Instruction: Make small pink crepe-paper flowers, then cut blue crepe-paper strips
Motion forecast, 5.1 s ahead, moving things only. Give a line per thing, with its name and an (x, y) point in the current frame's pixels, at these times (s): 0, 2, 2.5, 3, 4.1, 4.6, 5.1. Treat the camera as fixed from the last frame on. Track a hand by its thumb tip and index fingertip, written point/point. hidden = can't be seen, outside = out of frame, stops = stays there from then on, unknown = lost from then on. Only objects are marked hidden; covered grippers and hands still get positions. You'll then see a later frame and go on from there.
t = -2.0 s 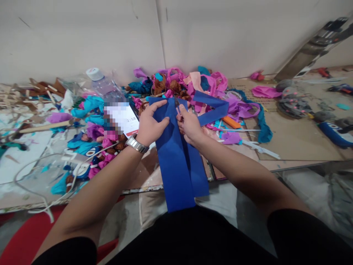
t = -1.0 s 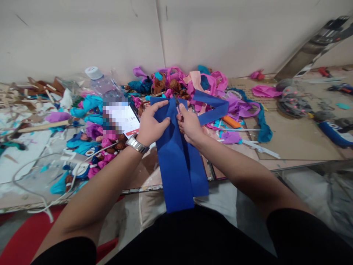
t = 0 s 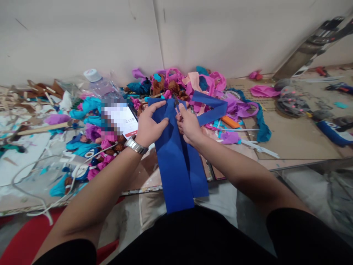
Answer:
pink-handled thread snips: (178, 108) (179, 107) (202, 86) (222, 54) (193, 104) (195, 106) (198, 113)
blue crepe-paper strip with notched end: (172, 159) (174, 153) (183, 112) (209, 93) stops
left hand: (167, 119)/(167, 103) (163, 114)/(156, 95) (157, 105)/(148, 89) (176, 123)/(174, 109) (180, 128)/(180, 125) stops
right hand: (179, 101)/(180, 119) (177, 101)/(175, 115) (185, 91)/(184, 95) (224, 54)/(207, 78) (194, 100)/(186, 111) (198, 102)/(187, 109) (200, 103)/(191, 123)

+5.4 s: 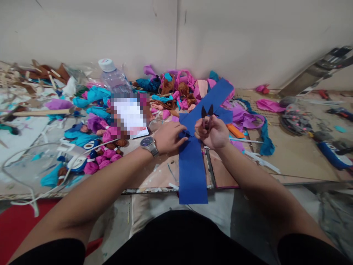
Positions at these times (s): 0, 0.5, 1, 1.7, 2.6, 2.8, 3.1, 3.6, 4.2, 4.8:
pink-handled thread snips: (207, 119) (199, 118) (200, 115) (207, 116) hidden hidden hidden (211, 120) stops
blue crepe-paper strip: (192, 161) (174, 160) (167, 158) (160, 145) (178, 138) (174, 138) (141, 139) (126, 150) (116, 159) (145, 162)
left hand: (188, 139)/(187, 132) (178, 143)/(180, 124) (174, 140)/(172, 130) (171, 114)/(172, 112) (174, 142)/(186, 116) (159, 143)/(168, 118) (112, 133)/(115, 116) (92, 134)/(87, 127) (176, 147)/(173, 143) (184, 141)/(179, 142)
right hand: (214, 108)/(198, 126) (196, 118)/(195, 120) (197, 114)/(196, 119) (205, 117)/(209, 116) (199, 117)/(205, 112) (197, 116)/(201, 114) (190, 124)/(193, 124) (196, 157)/(188, 149) (183, 150)/(181, 146) (187, 141)/(188, 140)

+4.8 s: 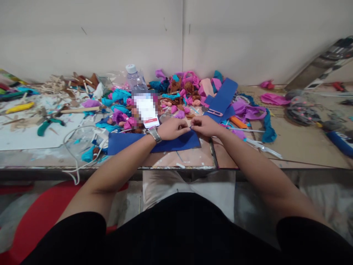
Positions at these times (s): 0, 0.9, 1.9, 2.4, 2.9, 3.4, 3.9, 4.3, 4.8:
blue crepe-paper strip: (157, 144) (152, 142) (149, 141) stops
left hand: (189, 128)/(185, 131) (188, 137)/(189, 128) stops
right hand: (192, 129)/(193, 129) (191, 131)/(194, 131) (192, 134)/(189, 131) (190, 134)/(190, 134) stops

